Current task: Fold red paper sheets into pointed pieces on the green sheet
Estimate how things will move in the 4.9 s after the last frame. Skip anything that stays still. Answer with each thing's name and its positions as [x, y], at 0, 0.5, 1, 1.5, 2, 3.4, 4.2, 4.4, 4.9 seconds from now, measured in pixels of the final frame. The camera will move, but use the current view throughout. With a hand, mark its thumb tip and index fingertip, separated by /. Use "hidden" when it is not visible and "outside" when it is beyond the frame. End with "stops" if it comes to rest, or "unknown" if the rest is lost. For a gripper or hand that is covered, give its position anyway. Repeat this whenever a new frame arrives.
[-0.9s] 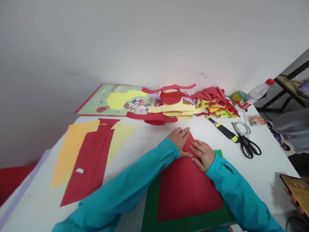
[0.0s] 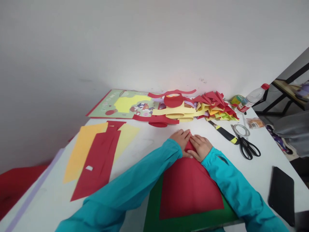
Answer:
right hand: [187, 151]/[189, 138] [188, 150]/[189, 139] [189, 150]/[189, 139] [189, 150]/[189, 140] [189, 150]/[189, 140] [197, 157]/[194, 149] [212, 173]/[207, 171] [216, 178]/[209, 174] [218, 179]/[211, 179]

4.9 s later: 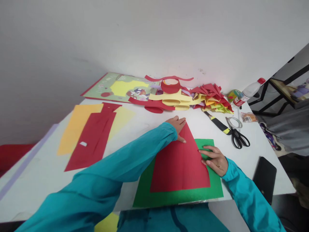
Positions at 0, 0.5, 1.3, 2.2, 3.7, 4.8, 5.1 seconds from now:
left hand: [185, 143]/[186, 122] [184, 144]/[186, 122] [185, 138]/[186, 119] [183, 139]/[187, 120] [183, 137]/[185, 118] [186, 125]/[187, 122] [186, 126]/[186, 121]
right hand: [207, 163]/[201, 163] [215, 165]/[211, 174] [186, 130]/[184, 126] [185, 131]/[184, 125] [185, 132]/[184, 126] stops

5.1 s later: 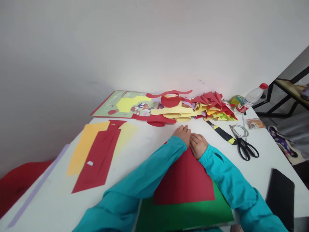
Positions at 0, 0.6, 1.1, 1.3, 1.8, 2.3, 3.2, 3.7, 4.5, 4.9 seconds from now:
left hand: [188, 137]/[189, 132] [190, 136]/[189, 131] [190, 136]/[189, 131] [190, 136]/[189, 132] [194, 145]/[189, 132] [194, 149]/[189, 136] [173, 144]/[169, 141] [175, 151]/[179, 138] [188, 153]/[183, 138] [190, 145]/[184, 132]
right hand: [190, 144]/[186, 137] [199, 157]/[191, 152] [205, 172]/[202, 154] [208, 179]/[206, 156] [198, 150]/[195, 139] [188, 133]/[185, 128] [184, 140]/[184, 132] [183, 141]/[184, 132] [186, 139]/[183, 132] [185, 138]/[183, 132]

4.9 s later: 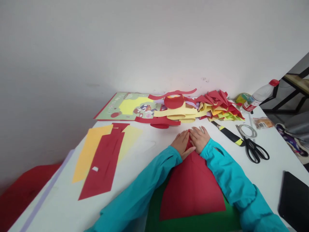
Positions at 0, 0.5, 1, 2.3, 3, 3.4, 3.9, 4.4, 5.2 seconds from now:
left hand: [195, 147]/[189, 133] [196, 148]/[190, 134] [197, 150]/[190, 135] [196, 152]/[191, 136] [186, 149]/[188, 139] [188, 151]/[189, 139] [190, 152]/[189, 140] [193, 155]/[190, 139] [193, 154]/[190, 139]
right hand: [190, 140]/[187, 133] [190, 139]/[189, 129] stops

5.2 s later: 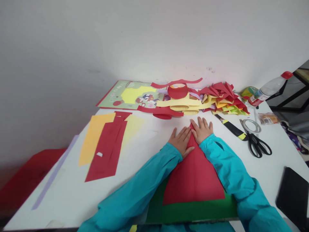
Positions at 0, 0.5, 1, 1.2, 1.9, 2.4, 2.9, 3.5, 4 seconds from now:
red paper sheet with pointed fold: [194, 170] [194, 170] [194, 170] [194, 170] [193, 170] [194, 171] [194, 171] [193, 164] [192, 163]
left hand: [194, 146]/[192, 131] [194, 146]/[192, 132] [194, 146]/[192, 132] [194, 146]/[192, 132] [192, 150]/[190, 135] [187, 166]/[185, 148] [179, 188]/[179, 165] [167, 172]/[176, 160] [154, 175]/[166, 174]

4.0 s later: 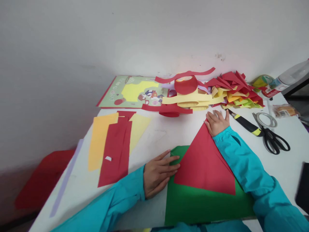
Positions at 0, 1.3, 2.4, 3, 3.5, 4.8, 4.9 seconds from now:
left hand: [168, 177]/[180, 174] [206, 143]/[209, 136] [205, 142]/[208, 136] [205, 142]/[209, 136] [205, 142]/[208, 137] [204, 131]/[205, 120] [204, 131]/[205, 121]

